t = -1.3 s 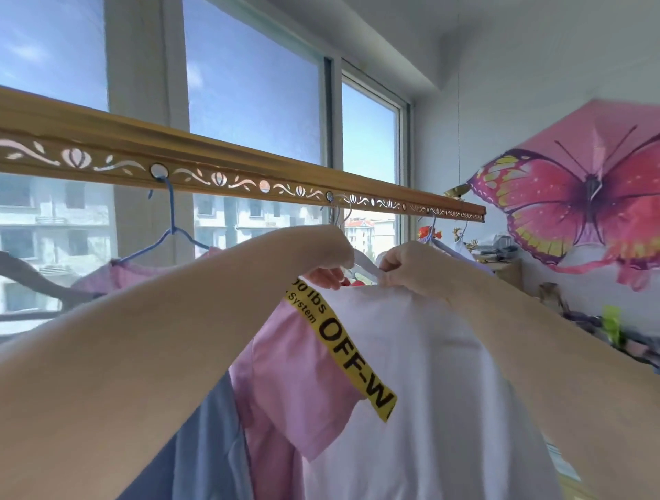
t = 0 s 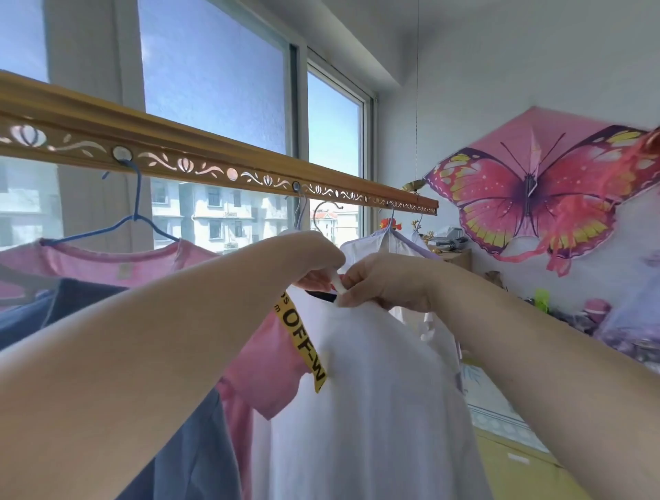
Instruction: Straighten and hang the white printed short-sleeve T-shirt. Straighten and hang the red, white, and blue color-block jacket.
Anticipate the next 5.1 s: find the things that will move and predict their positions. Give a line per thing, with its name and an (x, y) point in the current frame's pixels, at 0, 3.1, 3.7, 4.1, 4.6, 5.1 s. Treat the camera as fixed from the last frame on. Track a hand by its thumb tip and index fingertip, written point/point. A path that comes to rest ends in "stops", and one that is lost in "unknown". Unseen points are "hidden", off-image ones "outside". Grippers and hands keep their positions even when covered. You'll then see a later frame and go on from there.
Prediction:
white T-shirt on white plastic hanger: (366, 397) (309, 352) (322, 363) (349, 353) (276, 369) (276, 369)
black trousers on white hanger: (322, 297) hidden hidden hidden (337, 329) (342, 332)
left hand: (335, 270)/(331, 277) (197, 269)/(181, 258) (206, 273)/(198, 264) (276, 228)/(273, 232) (280, 269)/(273, 268) (289, 256)/(285, 237)
right hand: (336, 302)/(347, 307) (250, 247)/(253, 248) (253, 243)/(257, 251) (333, 273)/(313, 268) (366, 277)/(342, 265) (334, 264)/(333, 254)

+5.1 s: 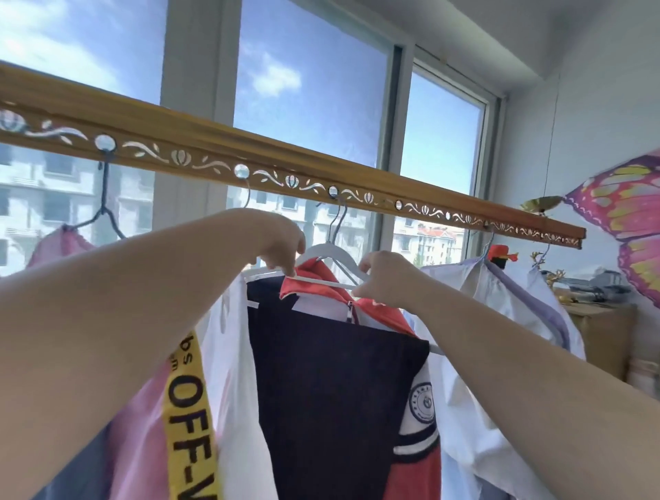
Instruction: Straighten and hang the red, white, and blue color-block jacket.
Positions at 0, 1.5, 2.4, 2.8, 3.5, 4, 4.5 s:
black trousers on white hanger: (330, 392) (292, 302) (377, 380) stops
red, white and navy jacket on hanger: (415, 418) (433, 406) (476, 411) (489, 411) (489, 408) (494, 425) (491, 415)
left hand: (294, 275)/(303, 251) (345, 251)/(338, 238) (473, 248)/(461, 253) (462, 267)/(461, 271) (471, 230)/(462, 243) (448, 243)/(453, 243) (458, 243)/(458, 249)
right hand: (354, 294)/(359, 281) (425, 258)/(438, 277) (511, 322)/(515, 331) (565, 270)/(563, 268) (543, 284)/(539, 299) (527, 287)/(548, 300) (560, 325)/(596, 323)

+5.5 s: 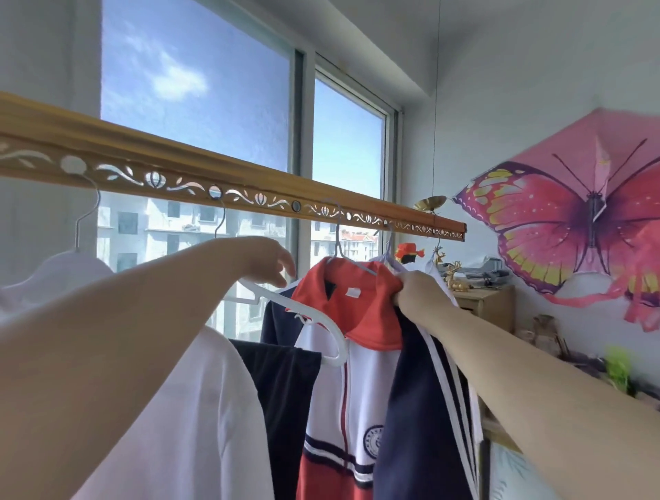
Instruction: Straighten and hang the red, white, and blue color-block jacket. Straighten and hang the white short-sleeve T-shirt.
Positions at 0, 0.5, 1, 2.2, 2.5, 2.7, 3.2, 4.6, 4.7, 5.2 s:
red, white and navy jacket on hanger: (366, 397) (354, 397) (345, 372) stops
white short-sleeve T-shirt on wire hanger: hidden (434, 405) (434, 405) (445, 343) (428, 337) (421, 335) (433, 325) (421, 322) stops
left hand: (287, 283)/(297, 277) (281, 284)/(294, 279) (314, 272)/(323, 273) (390, 265)/(395, 267) (375, 276)/(381, 277) (366, 279)/(372, 280) (389, 270)/(375, 253) (344, 261)/(347, 258) (338, 260)/(341, 258) (337, 258)/(338, 261)
right hand: (399, 293)/(385, 293) (360, 296)/(347, 300) (366, 303)/(350, 290) (424, 288)/(416, 285) (406, 288)/(406, 284) (407, 278)/(408, 287) (411, 273)/(412, 277) (419, 258)/(421, 256) (409, 272)/(407, 263) (418, 260)/(420, 255)

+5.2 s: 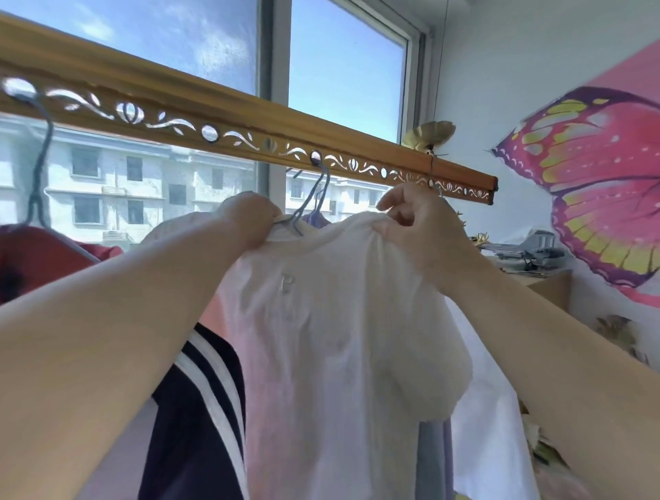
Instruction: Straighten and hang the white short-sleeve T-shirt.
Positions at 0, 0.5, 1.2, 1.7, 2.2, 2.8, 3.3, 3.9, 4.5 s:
white short-sleeve T-shirt on wire hanger: (330, 356) (326, 373) (339, 392) (367, 396) (346, 380) (327, 383) (313, 383) (324, 380) (327, 379)
left hand: (259, 217)/(268, 223) (264, 219)/(270, 227) (320, 228)/(319, 233) (337, 211)/(330, 238) (246, 269)/(248, 272) (180, 301)/(181, 306) (258, 227)/(267, 227) (298, 261)/(288, 234) (300, 321)/(284, 311)
right hand: (373, 220)/(377, 211) (354, 253)/(352, 256) (366, 290)/(361, 304) (362, 252)/(371, 269) (370, 242)/(371, 257) (371, 239)/(367, 252) (341, 232)/(348, 246) (349, 271)/(356, 276) (342, 255)/(364, 275)

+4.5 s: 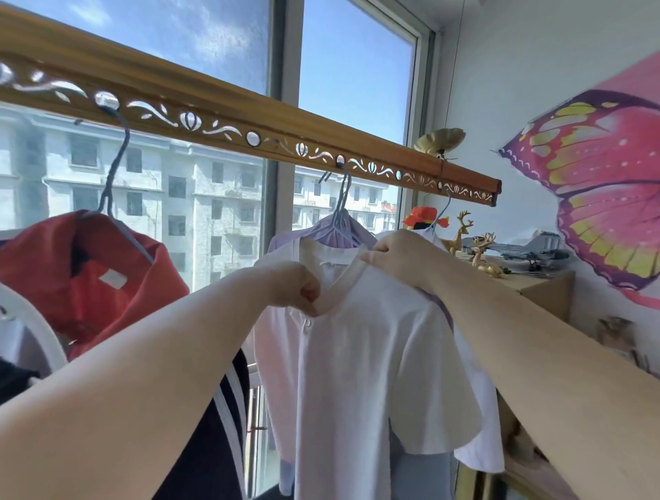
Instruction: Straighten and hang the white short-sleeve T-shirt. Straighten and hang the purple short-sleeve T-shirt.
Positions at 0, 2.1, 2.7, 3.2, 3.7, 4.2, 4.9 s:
white short-sleeve T-shirt on wire hanger: (345, 371) (359, 355) (297, 365) (313, 374) stops
purple T-shirt on hanger: (335, 232) (335, 232) (335, 232) (383, 328) (405, 335) (412, 328) (505, 350)
left hand: (313, 316)/(299, 305) (276, 207)/(273, 199) (238, 200)/(235, 189) (324, 224)/(339, 212) (347, 244)/(342, 246) (329, 254)/(325, 249) (392, 269)/(384, 239)
right hand: (358, 252)/(378, 271) (322, 219)/(326, 238) (306, 217)/(311, 235) (362, 252)/(341, 255) (375, 251)/(384, 254) (403, 238)/(405, 246) (495, 244)/(533, 255)

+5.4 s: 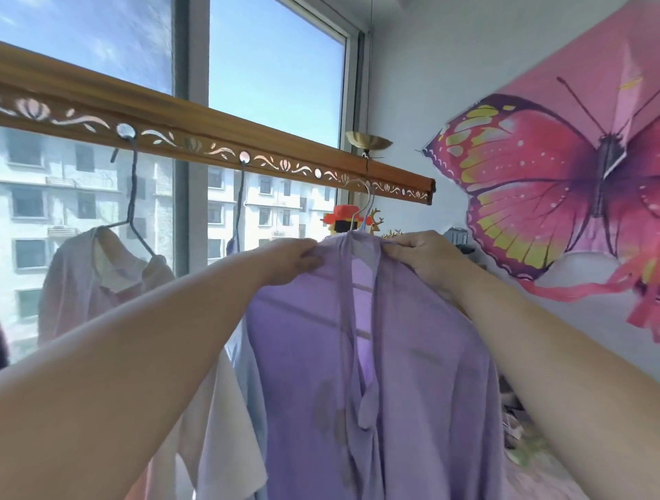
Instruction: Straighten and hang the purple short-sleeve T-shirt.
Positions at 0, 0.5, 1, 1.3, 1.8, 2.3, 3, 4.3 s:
purple T-shirt on hanger: (371, 371) (351, 365) (316, 354) (296, 354) (289, 350) (309, 359) (320, 356) (346, 368)
left hand: (321, 259)/(307, 265) (313, 244)/(295, 249) (269, 240)/(259, 243) (261, 231)/(246, 240) (249, 220)/(239, 227) (278, 231)/(265, 238) (275, 237)/(274, 243) (304, 241)/(304, 237)
right hand: (378, 242)/(374, 256) (367, 248)/(370, 258) (385, 226)/(386, 230) (343, 246)/(351, 254) (372, 266)/(356, 249) (371, 242)/(352, 208) (327, 221)/(338, 234) (346, 232)/(341, 237)

